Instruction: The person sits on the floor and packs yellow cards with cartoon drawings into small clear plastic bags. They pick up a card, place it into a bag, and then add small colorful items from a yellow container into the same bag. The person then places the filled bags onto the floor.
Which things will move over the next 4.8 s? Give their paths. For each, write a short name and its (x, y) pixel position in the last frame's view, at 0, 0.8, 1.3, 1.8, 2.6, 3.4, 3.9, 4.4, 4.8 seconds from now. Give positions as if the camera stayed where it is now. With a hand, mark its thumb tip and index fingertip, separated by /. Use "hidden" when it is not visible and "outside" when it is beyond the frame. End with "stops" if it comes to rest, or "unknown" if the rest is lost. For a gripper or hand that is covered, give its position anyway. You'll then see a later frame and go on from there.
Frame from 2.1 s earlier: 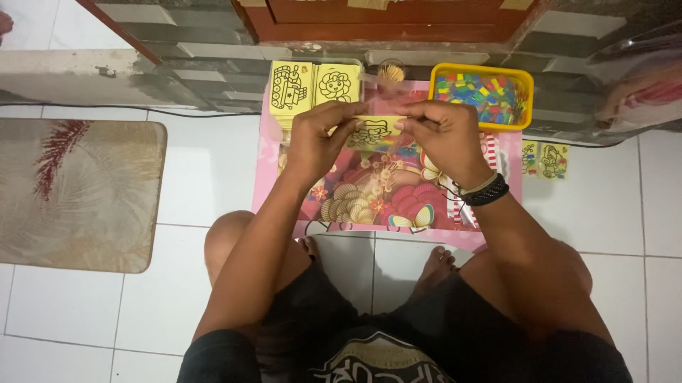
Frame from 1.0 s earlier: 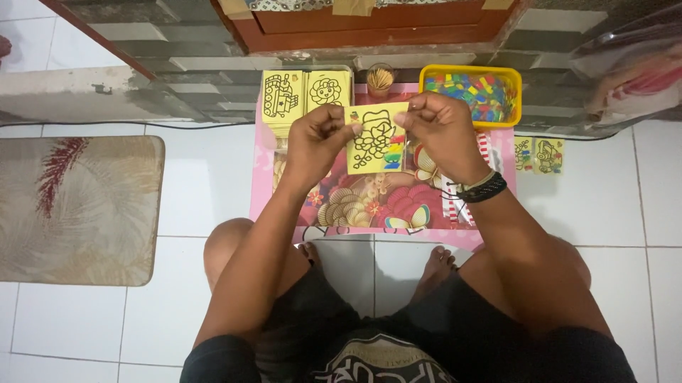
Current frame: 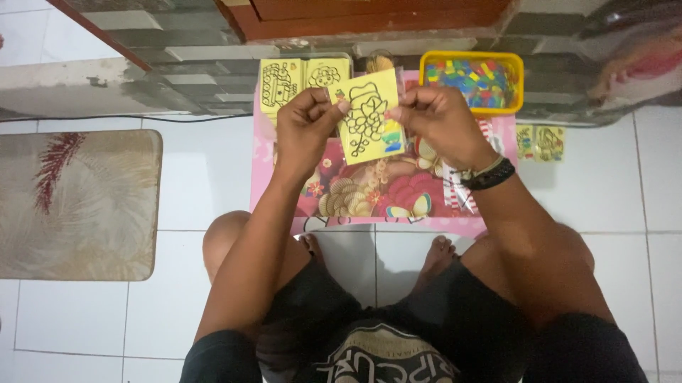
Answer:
bagged yellow cartoon card with colorful pieces: (369, 117) (651, 178) (530, 195) (533, 184) (535, 176) (532, 176) (535, 178) (553, 178) (553, 178)
left hand: (346, 106)/(335, 103) (354, 146)/(353, 134) (343, 169)/(346, 164) (340, 166)/(339, 162) (336, 168)/(337, 162) (534, 138)/(536, 142) (502, 148)/(495, 150) (549, 171)/(551, 160) (333, 118)/(347, 106)
right hand: (386, 111)/(394, 110) (671, 187)/outside (543, 191)/(545, 191) (547, 184)/(548, 186) (523, 184)/(543, 175) (518, 183)/(541, 175) (521, 184)/(543, 175) (557, 197)/(559, 192) (523, 121)/(526, 114)

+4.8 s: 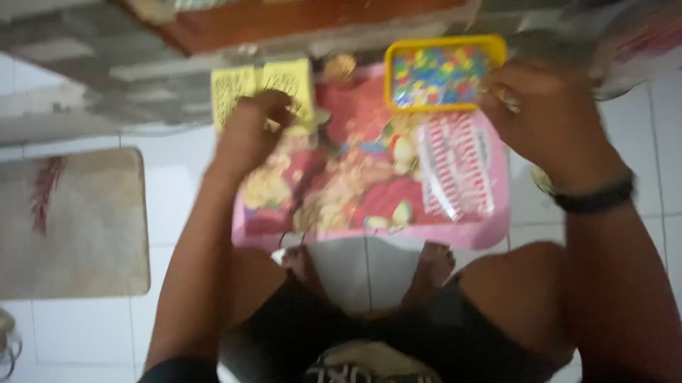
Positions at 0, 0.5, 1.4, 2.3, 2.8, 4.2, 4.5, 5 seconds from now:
red and white striped pack of plastic bags: (456, 166) (456, 166) (436, 144) (419, 131) (426, 134) (419, 145) (428, 152) (435, 155)
small clear plastic bag: hidden hidden hidden hidden hidden (469, 113) (453, 98) (493, 73)
left hand: (279, 122)/(292, 106) (242, 141)/(238, 124) (422, 138)/(426, 109) (379, 123)/(371, 117) (395, 136)/(390, 130) (392, 171)/(370, 153) (426, 200)/(413, 179) (402, 161)/(394, 141)
right hand: (483, 95)/(486, 86) (430, 146)/(469, 130) (437, 144)/(464, 123) (468, 146)/(470, 136) (475, 130)/(498, 133) (501, 101)/(492, 111) (485, 77)/(480, 77) (481, 37)/(486, 43)

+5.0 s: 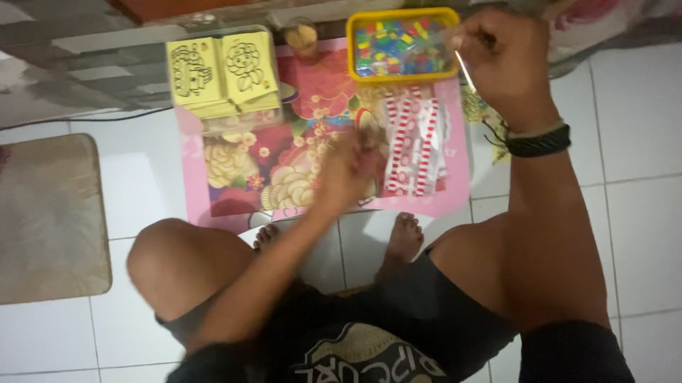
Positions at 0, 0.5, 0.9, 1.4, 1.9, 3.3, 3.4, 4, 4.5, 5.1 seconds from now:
small clear plastic bag: (462, 70) (305, 98) (280, 133) (288, 131) (293, 125) (306, 129) (306, 129) (301, 132) (296, 128) (290, 136)
left hand: (376, 153)/(370, 134) (290, 108)/(291, 91) (276, 106)/(285, 106) (289, 107)/(287, 106) (285, 96)/(285, 99) (305, 131)/(300, 104) (303, 124)/(304, 105) (306, 123)/(306, 120) (280, 101)/(280, 99) (295, 125)/(273, 57)
right hand: (452, 34)/(457, 41) (320, 68)/(314, 61) (291, 82)/(286, 73) (301, 78)/(296, 74) (304, 100)/(301, 67) (317, 82)/(315, 87) (315, 85)/(313, 89) (314, 78)/(308, 58) (294, 104)/(289, 90) (296, 120)/(297, 104)

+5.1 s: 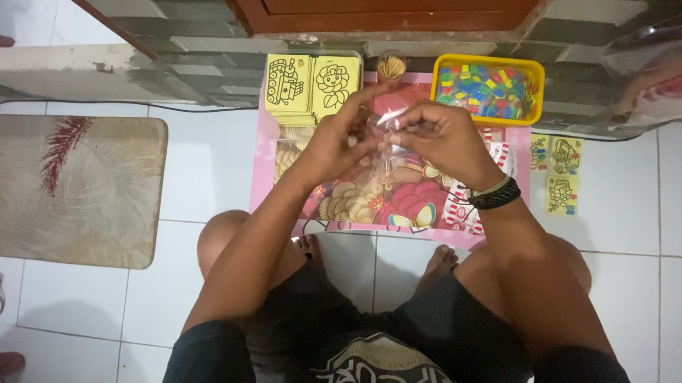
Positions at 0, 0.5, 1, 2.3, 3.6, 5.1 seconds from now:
small clear plastic bag: (382, 154) (341, 188) (302, 154) (372, 135) (381, 155) (373, 155)
yellow card with smiling flower drawing: (335, 85) (335, 85) (331, 87) (463, 71) (402, 100) (374, 156)
left hand: (387, 145)/(389, 83) (346, 162)/(374, 122) (275, 149)/(296, 126) (356, 121)/(358, 91) (372, 142)/(356, 83) (386, 133)/(371, 75)
right hand: (390, 141)/(393, 126) (368, 159)/(360, 152) (342, 115)/(338, 96) (476, 93)/(500, 49) (413, 118)/(421, 114) (385, 148)/(392, 132)

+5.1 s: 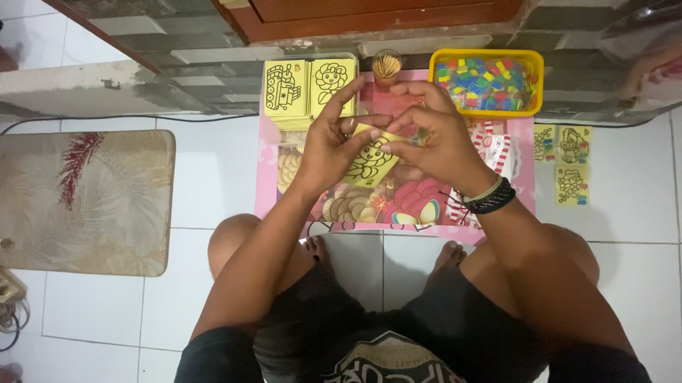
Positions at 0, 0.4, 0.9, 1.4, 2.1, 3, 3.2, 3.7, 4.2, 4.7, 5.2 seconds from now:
small clear plastic bag: (371, 155) (374, 160) (385, 161) (371, 164) (371, 154) (387, 171) (384, 167) (377, 167) (372, 165) (372, 165) (378, 158)
yellow card with smiling flower drawing: (371, 156) (374, 163) (383, 167) (369, 165) (366, 153) (383, 176) (382, 171) (374, 171) (368, 169) (366, 169) (369, 164)
small packet of colorful pieces: hidden hidden hidden hidden hidden (408, 119) (400, 128) (397, 134) (391, 150) (383, 156) (385, 149)
left hand: (382, 133)/(365, 77) (379, 132)/(370, 90) (382, 148)/(393, 116) (365, 144)/(368, 140) (355, 128)/(355, 123) (386, 156)/(388, 154) (385, 150)/(386, 154) (380, 152)/(382, 149) (380, 152)/(383, 148) (379, 151)/(384, 147) (381, 144)/(384, 140)
right hand: (382, 148)/(388, 132) (387, 136)/(390, 133) (396, 132)/(400, 135) (450, 76)/(449, 71) (488, 88)/(486, 73) (411, 114)/(422, 108) (405, 128)/(412, 124) (405, 137)/(408, 127) (404, 146)/(397, 148) (396, 161)/(398, 154) (390, 165)/(398, 166)

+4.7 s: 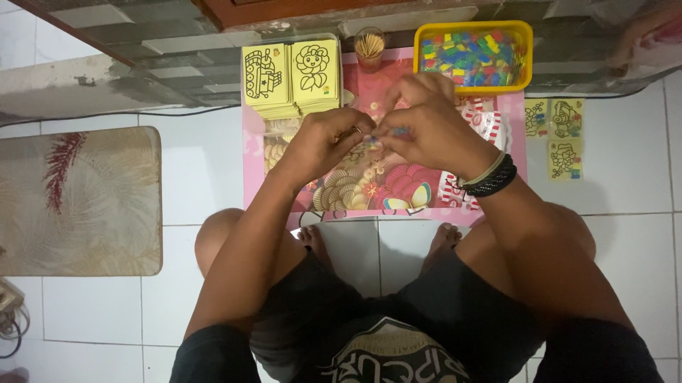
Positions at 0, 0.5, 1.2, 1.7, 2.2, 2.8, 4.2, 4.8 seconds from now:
small clear plastic bag: (359, 150) (365, 143) (376, 80) (370, 63) (357, 66) (286, 52) (279, 46) (278, 45)
yellow card with smiling flower drawing: (354, 154) (356, 149) (367, 84) (357, 69) (344, 67) (264, 52) (258, 47) (257, 48)
small packet of colorful pieces: (371, 140) (372, 133) (373, 121) (360, 108) (343, 104) (269, 86) (263, 82) (263, 84)
left hand: (366, 134)/(370, 131) (367, 127)/(370, 123) (347, 99)/(346, 89) (337, 88)/(307, 111) (323, 84)/(322, 75) (245, 67)/(244, 87) (236, 65)/(237, 56) (233, 64)/(235, 49)
right hand: (384, 145)/(385, 137) (378, 149)/(386, 149) (406, 75)/(419, 95) (417, 66)/(417, 60) (403, 74)/(416, 75) (393, 41)/(383, 36) (388, 21)/(395, 11) (386, 24)/(386, 39)

